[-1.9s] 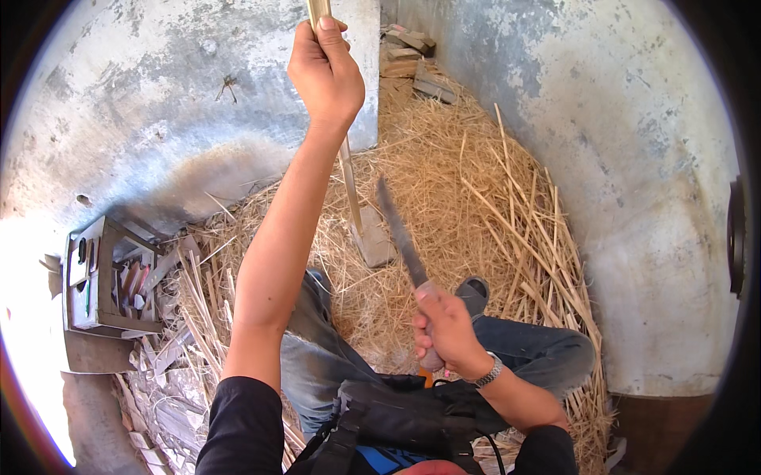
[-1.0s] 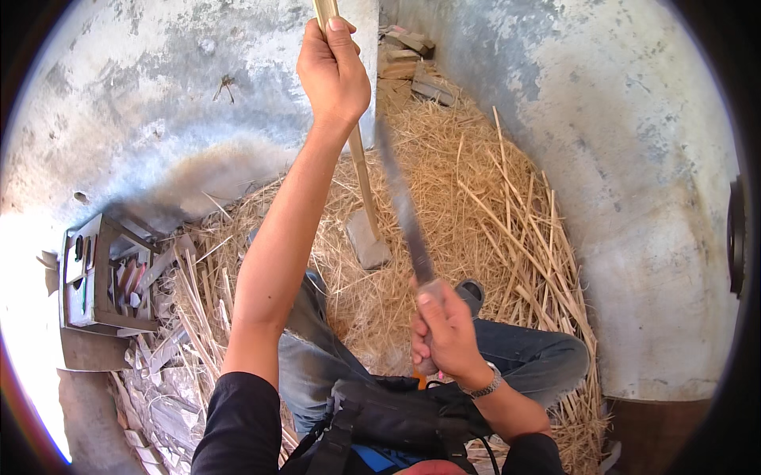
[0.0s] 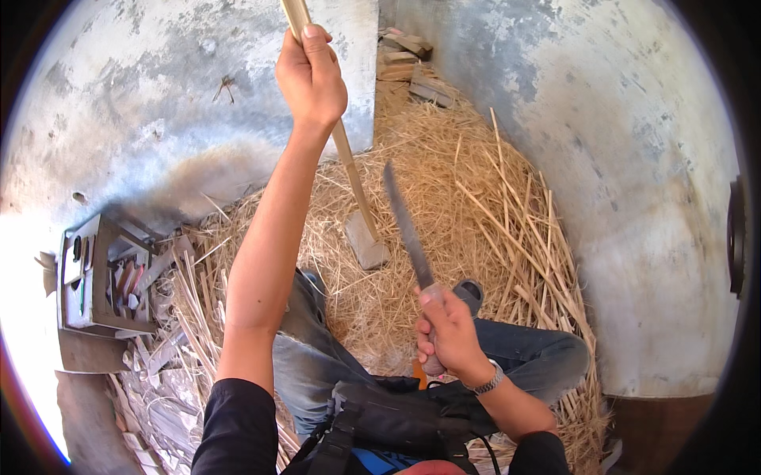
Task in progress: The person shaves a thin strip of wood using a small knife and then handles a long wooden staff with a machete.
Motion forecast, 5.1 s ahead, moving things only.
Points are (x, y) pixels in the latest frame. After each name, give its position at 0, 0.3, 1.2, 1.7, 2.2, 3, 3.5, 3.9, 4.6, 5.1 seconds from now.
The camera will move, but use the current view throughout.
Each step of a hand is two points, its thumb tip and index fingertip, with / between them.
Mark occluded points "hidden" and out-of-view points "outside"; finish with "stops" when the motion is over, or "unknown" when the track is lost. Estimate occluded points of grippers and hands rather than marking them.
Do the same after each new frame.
long bamboo strip: (337, 123) (341, 130) (330, 125) (329, 124) (341, 125) (347, 129) (346, 131) (344, 130) (337, 134) (325, 135)
machete: (419, 261) (394, 257) (397, 267) (407, 272) (440, 231) (457, 225) (403, 264) (405, 280) (445, 214) (401, 262)
left hand: (309, 25)/(325, 40) (319, 26)/(334, 45) (299, 29)/(312, 52) (295, 29)/(308, 56) (319, 21)/(335, 52) (331, 20)/(343, 57) (324, 22)/(338, 58) (316, 22)/(332, 59) (314, 21)/(329, 56) (288, 25)/(303, 55)
right hand: (423, 295)/(418, 298) (403, 306)/(401, 297) (405, 304)/(402, 304) (412, 301)/(407, 298) (431, 285)/(423, 275) (427, 296)/(421, 287) (410, 303)/(405, 305) (412, 306)/(410, 312) (424, 276)/(422, 261) (394, 288)/(398, 291)

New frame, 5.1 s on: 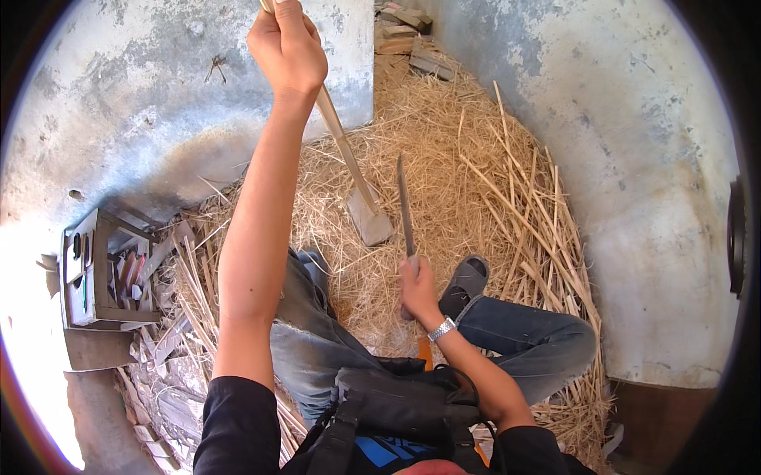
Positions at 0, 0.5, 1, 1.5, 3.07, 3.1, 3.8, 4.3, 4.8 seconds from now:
long bamboo strip: (325, 104) (333, 103) (327, 108) (327, 98) (346, 70) (347, 72) (337, 89) (295, 78) (367, 93)
machete: (409, 237) (398, 271) (394, 267) (447, 228) (467, 237) (467, 235) (383, 251) (403, 227) (413, 238)
left hand: outside/(297, 22) outside/(306, 19) outside/(302, 7) outside/(325, 10) (331, 11)/(345, 45) (328, 12)/(345, 45) (298, 18)/(316, 51) (277, 39)/(302, 59) (370, 115)/(370, 115)
right hand: (401, 265)/(406, 268) (395, 288)/(397, 294) (394, 283)/(394, 290) (435, 251)/(433, 258) (449, 253)/(451, 251) (448, 253)/(450, 250) (382, 269)/(381, 290) (401, 250)/(395, 272) (405, 259)/(402, 275)

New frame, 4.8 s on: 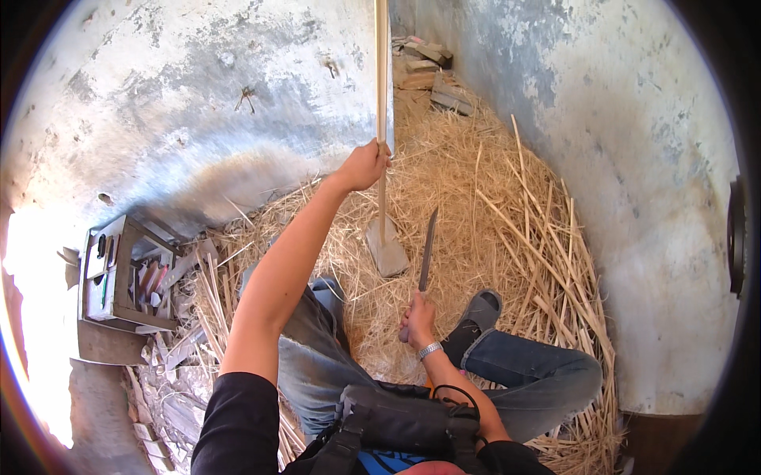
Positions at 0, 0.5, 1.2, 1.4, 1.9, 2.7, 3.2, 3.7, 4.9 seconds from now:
long bamboo strip: (382, 131) (313, 120) (307, 147) (317, 151) (341, 142) (333, 139) (328, 141) stops
machete: (424, 271) (425, 275) (423, 268) (406, 267) (395, 283) (424, 232) (419, 241) (401, 266) (421, 246)
left hand: (384, 152)/(385, 152) (352, 123)/(330, 117) (322, 185)/(318, 167) (330, 188)/(327, 168) (387, 148)/(389, 121) (294, 79)/(317, 111) (288, 81)/(309, 113) stops
right hand: (416, 290)/(412, 305) (415, 292)/(409, 305) (414, 289)/(410, 303) (407, 291)/(401, 309) (398, 302)/(398, 323) (407, 279)/(401, 294) (413, 269)/(406, 290) (402, 285)/(399, 306) (408, 287)/(404, 304)

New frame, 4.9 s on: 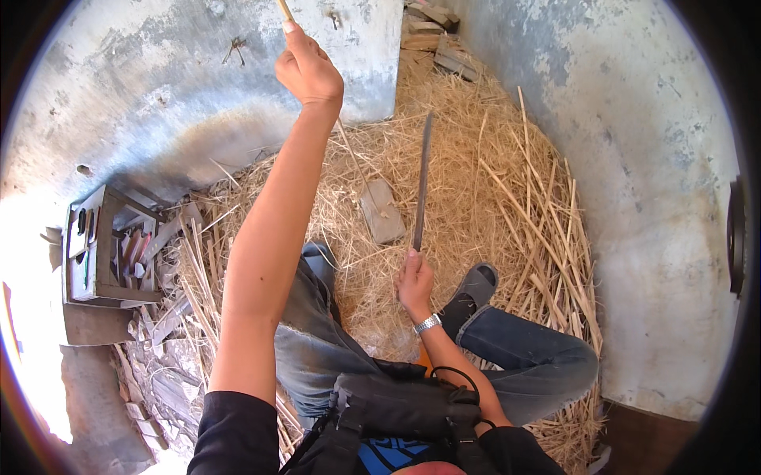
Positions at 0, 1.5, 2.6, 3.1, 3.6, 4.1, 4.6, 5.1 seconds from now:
long bamboo strip: (326, 93) (338, 100) (334, 108) (332, 108) (350, 101) (358, 99) (378, 104) (346, 105)
machete: (421, 214) (402, 245) (391, 261) (388, 262) (409, 240) (406, 241) (405, 246) (406, 239)
left hand: (284, 23)/(306, 64) (321, 16)/(328, 41) (316, 20)/(322, 46) (314, 23)/(321, 50) (311, 27)/(336, 45) (366, 25)/(352, 39) (376, 29)/(375, 57) (316, 31)/(327, 67)
right hand: (406, 258)/(400, 275) (401, 268)/(398, 290) (396, 270)/(395, 292) (391, 276)/(389, 300) (407, 261)/(403, 284) (407, 263)/(403, 287) (403, 266)/(401, 289) (407, 256)/(403, 279)

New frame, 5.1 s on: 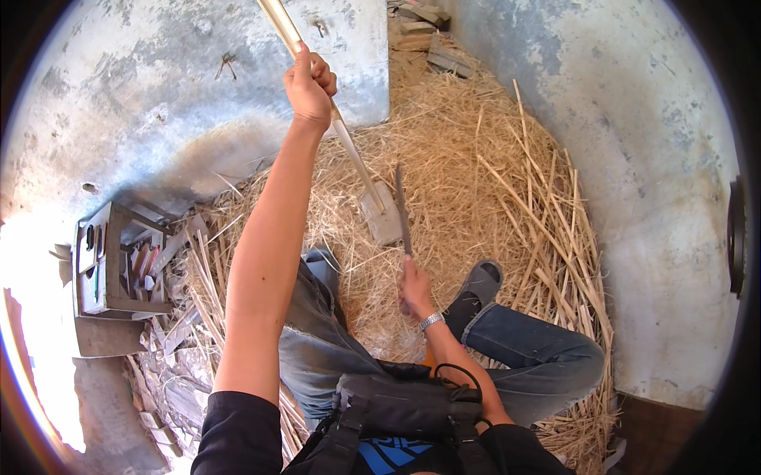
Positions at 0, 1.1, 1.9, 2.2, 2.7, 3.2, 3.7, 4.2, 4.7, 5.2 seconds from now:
long bamboo strip: (333, 112) (336, 113) (343, 109) (346, 111) (359, 112) (356, 120) (344, 118) (356, 111) (358, 104) (369, 106)
machete: (407, 240) (398, 266) (414, 236) (404, 250) (404, 250) (414, 228) (420, 222) (630, 256) (569, 358) (524, 406)
left hand: (297, 42)/(312, 76) (300, 45)/(314, 78) (301, 46)/(320, 74) (323, 38)/(336, 66) (347, 33)/(356, 63) (337, 40)/(348, 72) (323, 43)/(336, 72) (339, 40)/(349, 61) (342, 39)/(352, 60) (355, 40)/(364, 61)
right hand: (408, 256)/(406, 279) (400, 275)/(401, 291) (410, 261)/(407, 284) (406, 269)/(404, 292) (407, 269)/(402, 292) (409, 263)/(406, 283) (418, 254)/(419, 269) (626, 319)/(636, 303) (575, 374)/(573, 381) (494, 363)/(505, 369)

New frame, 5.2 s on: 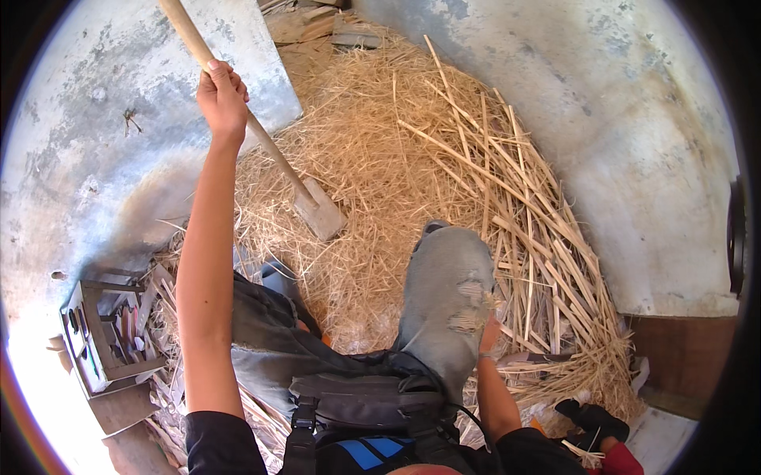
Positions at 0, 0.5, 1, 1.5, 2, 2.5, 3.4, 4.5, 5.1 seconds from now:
long bamboo strip: (247, 116) (259, 107) (234, 104) (206, 115) (198, 117) (194, 123) (134, 124) (301, 184) (311, 189)
small knife with pink handle: hidden hidden (505, 235) (500, 139) hidden hidden (601, 147) (369, 70) (329, 79)
left hand: (212, 61)/(230, 76) (232, 43)/(245, 59) (202, 53)/(212, 64) (175, 84)/(189, 93) (166, 89)/(179, 95) (161, 96)/(175, 103) (21, 170)/(87, 156) (349, 297)/(344, 259) (306, 211)/(315, 190)
right hand: (479, 322)/(494, 325) (445, 316)/(457, 317) (489, 304)/(500, 307) (511, 178)/(522, 182) (492, 247)/(500, 252) (493, 258)/(498, 263) (532, 132)/(513, 139) (333, 99)/(336, 113) (348, 100)/(355, 118)

